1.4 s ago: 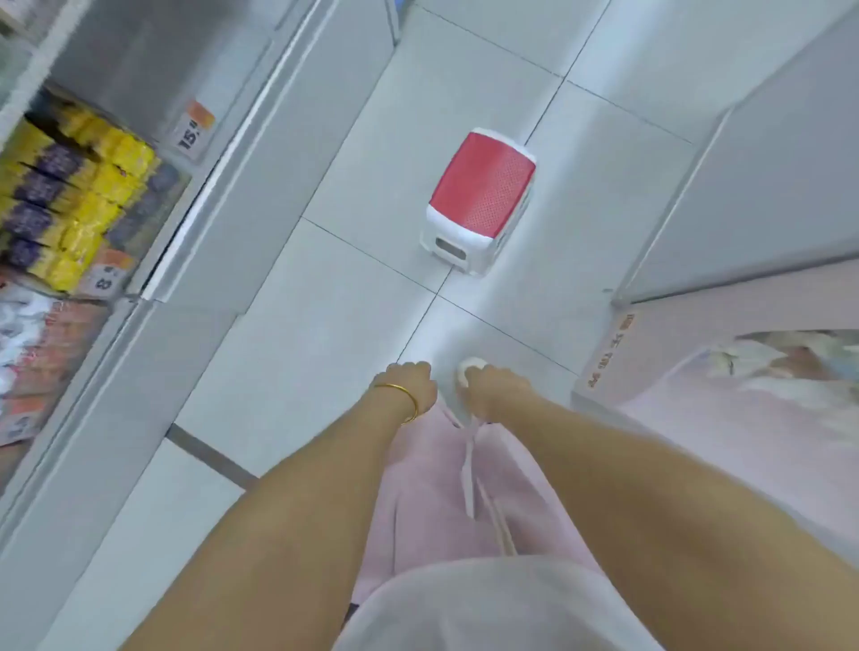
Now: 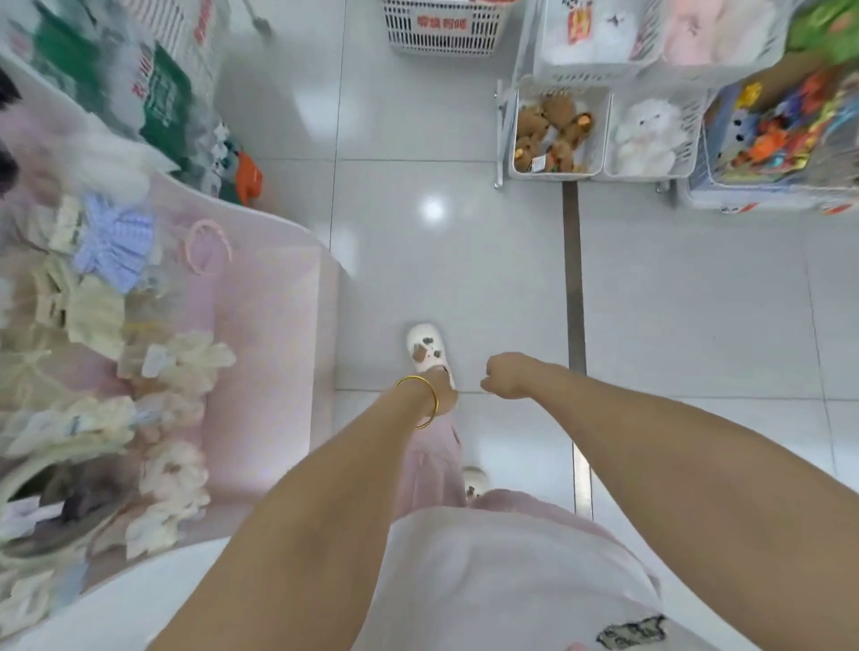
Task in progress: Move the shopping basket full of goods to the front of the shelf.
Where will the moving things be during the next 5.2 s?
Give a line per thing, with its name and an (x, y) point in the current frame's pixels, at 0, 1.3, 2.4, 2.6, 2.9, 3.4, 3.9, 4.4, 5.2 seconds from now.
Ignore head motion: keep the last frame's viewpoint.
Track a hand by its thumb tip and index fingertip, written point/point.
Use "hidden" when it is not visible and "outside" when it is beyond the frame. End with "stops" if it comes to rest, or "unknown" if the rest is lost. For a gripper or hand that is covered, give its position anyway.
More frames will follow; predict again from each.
white shopping basket with orange handles: hidden outside outside outside outside outside outside (368, 3) (414, 381)
left hand: (453, 384)/(445, 385) outside outside outside outside outside outside (431, 28)/(416, 10) (491, 425)/(479, 407)
right hand: (486, 377)/(492, 369) outside outside outside outside outside outside (378, 86)/(363, 61) (377, 444)/(377, 414)

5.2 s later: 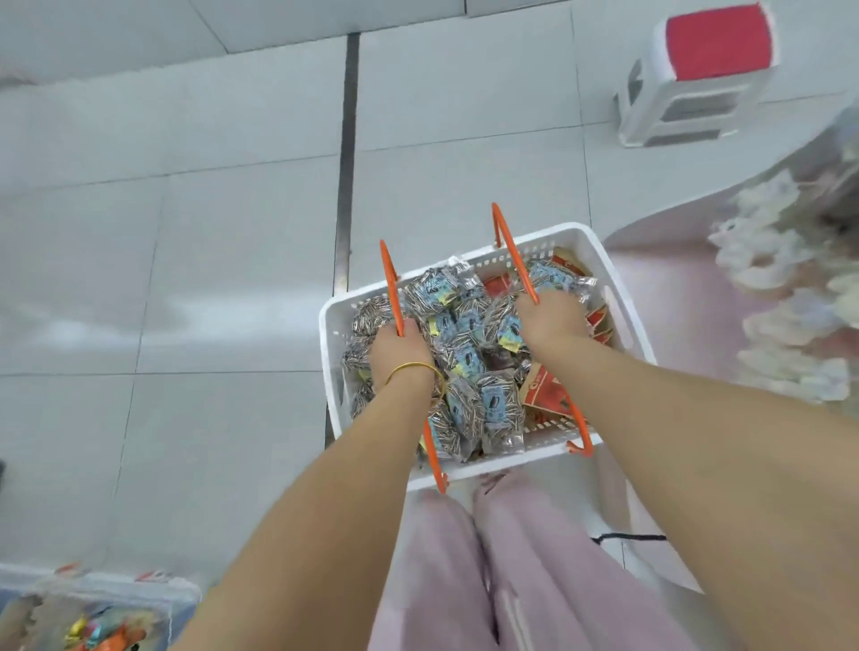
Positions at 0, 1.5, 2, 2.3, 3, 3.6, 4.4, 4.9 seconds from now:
white shopping basket with orange handles: (483, 353) outside outside outside outside outside outside outside
left hand: (404, 317)/(416, 335) outside outside outside outside outside outside outside
right hand: (523, 291)/(526, 322) outside outside outside outside outside outside outside

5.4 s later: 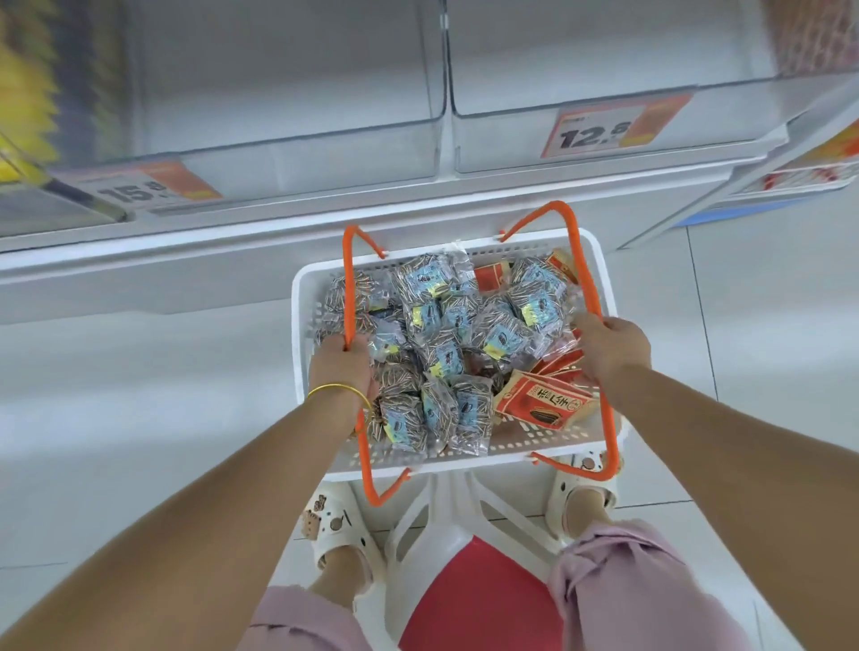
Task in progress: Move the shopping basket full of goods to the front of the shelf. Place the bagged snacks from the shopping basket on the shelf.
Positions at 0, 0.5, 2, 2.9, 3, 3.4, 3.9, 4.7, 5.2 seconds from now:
white shopping basket with orange handles: (459, 356) (408, 315) stops
clear plastic bin with 15.8 price tag: (268, 94) (268, 94) (235, 55) (256, 122) stops
clear plastic bin with 12.8 price tag: (624, 74) (624, 74) outside outside stops
clear bag of sunflower seeds with blue label: (501, 336) (501, 336) (501, 336) (501, 336) (501, 336) (498, 337) (466, 333) (445, 315) (423, 316)
clear bag of sunflower seeds with blue label: (537, 309) (537, 309) (537, 309) (537, 309) (537, 309) (537, 309) (537, 309) (530, 304) (474, 318)
left hand: (358, 336)/(365, 350) (353, 312)/(351, 279) (304, 145)/(350, 110) (417, 297)/(453, 286) (441, 320)/(464, 310) (439, 310)/(455, 300) (470, 333)/(468, 283) (442, 310)/(442, 267) (423, 301)/(423, 262)
right hand: (583, 317)/(576, 339) (566, 281)/(553, 251) (539, 111)/(489, 98) (598, 257)/(569, 235) (583, 283)/(557, 274) (509, 335)/(507, 298) (468, 338)/(465, 296) (519, 305)/(531, 272) (488, 314)/(468, 286)

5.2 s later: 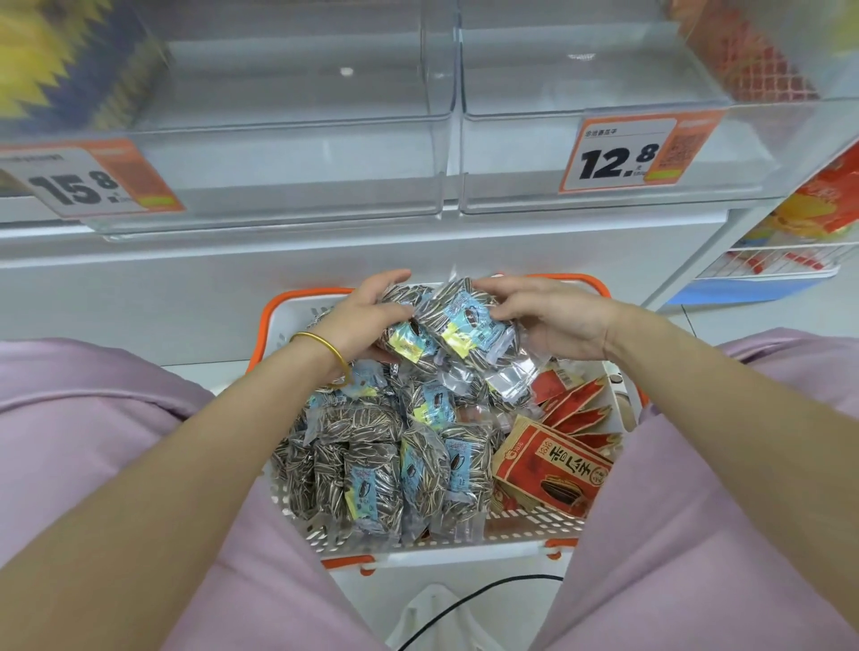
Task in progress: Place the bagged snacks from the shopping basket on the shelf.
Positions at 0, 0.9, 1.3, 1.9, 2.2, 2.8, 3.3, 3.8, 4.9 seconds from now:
clear bag of sunflower seeds with blue label: (409, 330) (196, 143) hidden hidden hidden hidden hidden (188, 27) (188, 27)
clear bag of sunflower seeds with blue label: (470, 326) (109, 97) (178, 47) (153, 53) (155, 54) (160, 54) (171, 57) (182, 69) (182, 69)
clear bag of sunflower seeds with blue label: (502, 373) (502, 373) (502, 373) (502, 373) (502, 373) (502, 373) (502, 373) (502, 373) (458, 362)
left hand: (411, 306)/(414, 268) outside/(162, 34) (95, 49)/(144, 99) (137, 94)/(175, 164) (131, 92)/(172, 165) (122, 77)/(174, 145) (114, 82)/(178, 137) (132, 77)/(167, 117) (411, 314)/(387, 277)
right hand: (487, 319)/(464, 287) (56, 113)/(89, 28) (164, 69)/(196, 38) (176, 79)/(154, 3) (147, 52)/(157, 3) (184, 67)/(173, 1) (192, 46)/(195, 20) (194, 48)/outside (448, 353)/(467, 321)

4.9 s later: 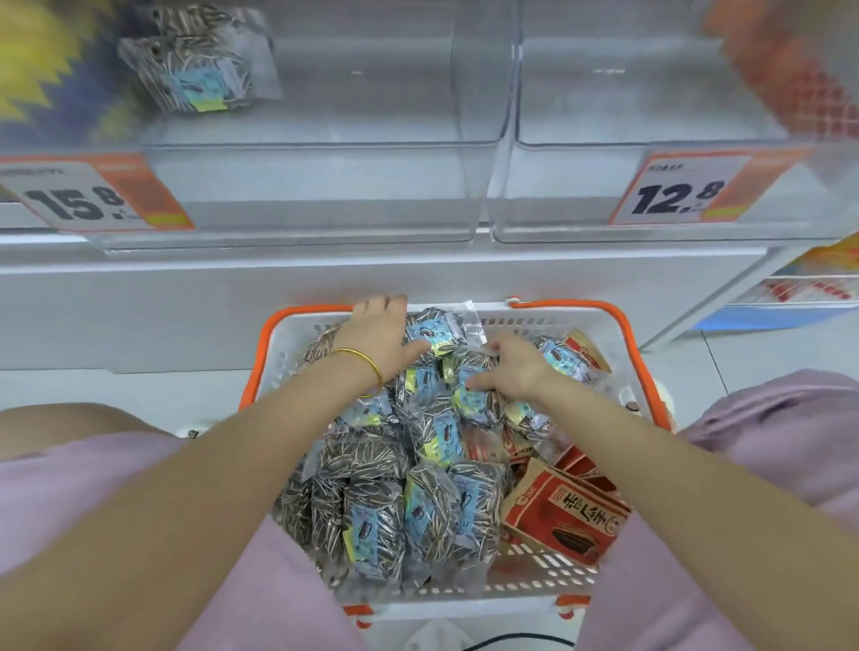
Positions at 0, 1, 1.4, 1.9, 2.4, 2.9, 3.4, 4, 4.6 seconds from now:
clear bag of sunflower seeds with blue label: (434, 332) (330, 352) (328, 356) (341, 352) (352, 358) (375, 363) (218, 33) hidden hidden
clear bag of sunflower seeds with blue label: (472, 387) (462, 358) (437, 335) (419, 336) (417, 323) (394, 323) outside (223, 101) (191, 81)
left hand: (428, 339)/(403, 296) (325, 377)/(320, 334) (335, 366)/(336, 341) (349, 385)/(329, 353) (363, 386)/(360, 374) (372, 379)/(384, 347) (75, 50)/(84, 81) (44, 102)/(82, 101) (144, 73)/outside
right hand: (466, 381)/(485, 346) (487, 361)/(479, 325) (458, 369)/(461, 325) (438, 375)/(437, 348) (444, 355)/(431, 319) (406, 347)/(400, 319) outside (218, 99)/(234, 72) (194, 75)/(183, 43)

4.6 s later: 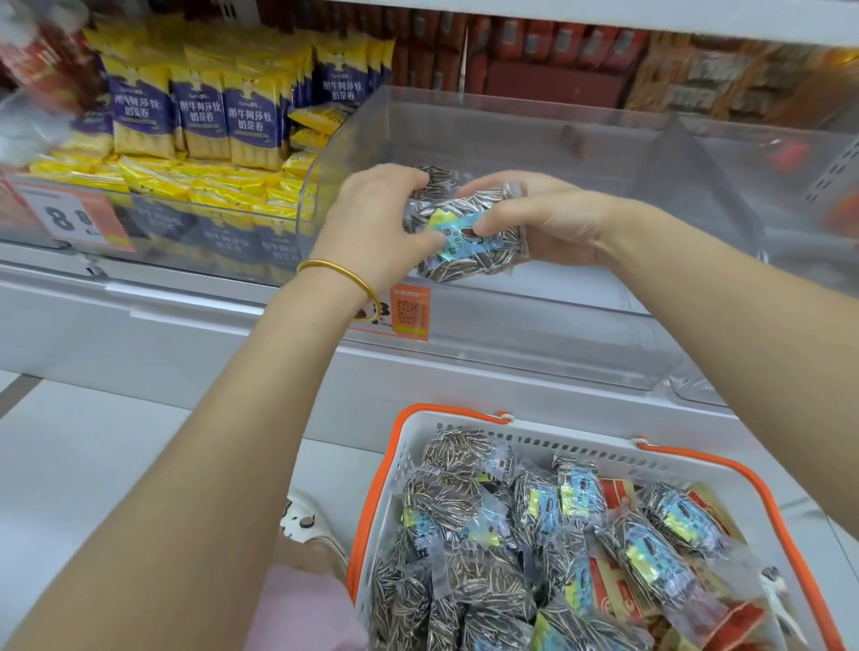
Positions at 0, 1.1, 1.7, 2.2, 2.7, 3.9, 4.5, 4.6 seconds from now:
clear bag of sunflower seeds with blue label: hidden (437, 165) hidden hidden (412, 215) stops
clear bag of sunflower seeds with blue label: (467, 236) (471, 180) (400, 209) (395, 203) (408, 237) stops
clear bag of sunflower seeds with blue label: (536, 506) (536, 506) (536, 506) (536, 506) (536, 506) (501, 481) (507, 473) (509, 472)
clear bag of sunflower seeds with blue label: (578, 491) (578, 491) (578, 491) (578, 491) (578, 491) (608, 490) (604, 506) (605, 505)
left hand: (436, 227)/(424, 168) (476, 196)/(424, 195) (404, 240)/(400, 248) (405, 234)/(398, 240) (502, 367)/(508, 357) (499, 483)/(521, 478) (502, 485)/(521, 444) (505, 481)/(517, 449)
right hand: (476, 235)/(452, 204) (448, 148)/(472, 145) (397, 243)/(400, 190) (395, 242)/(400, 183) (595, 389)/(584, 373) (635, 453)/(639, 447) (634, 476)/(612, 456) (635, 476)/(616, 457)

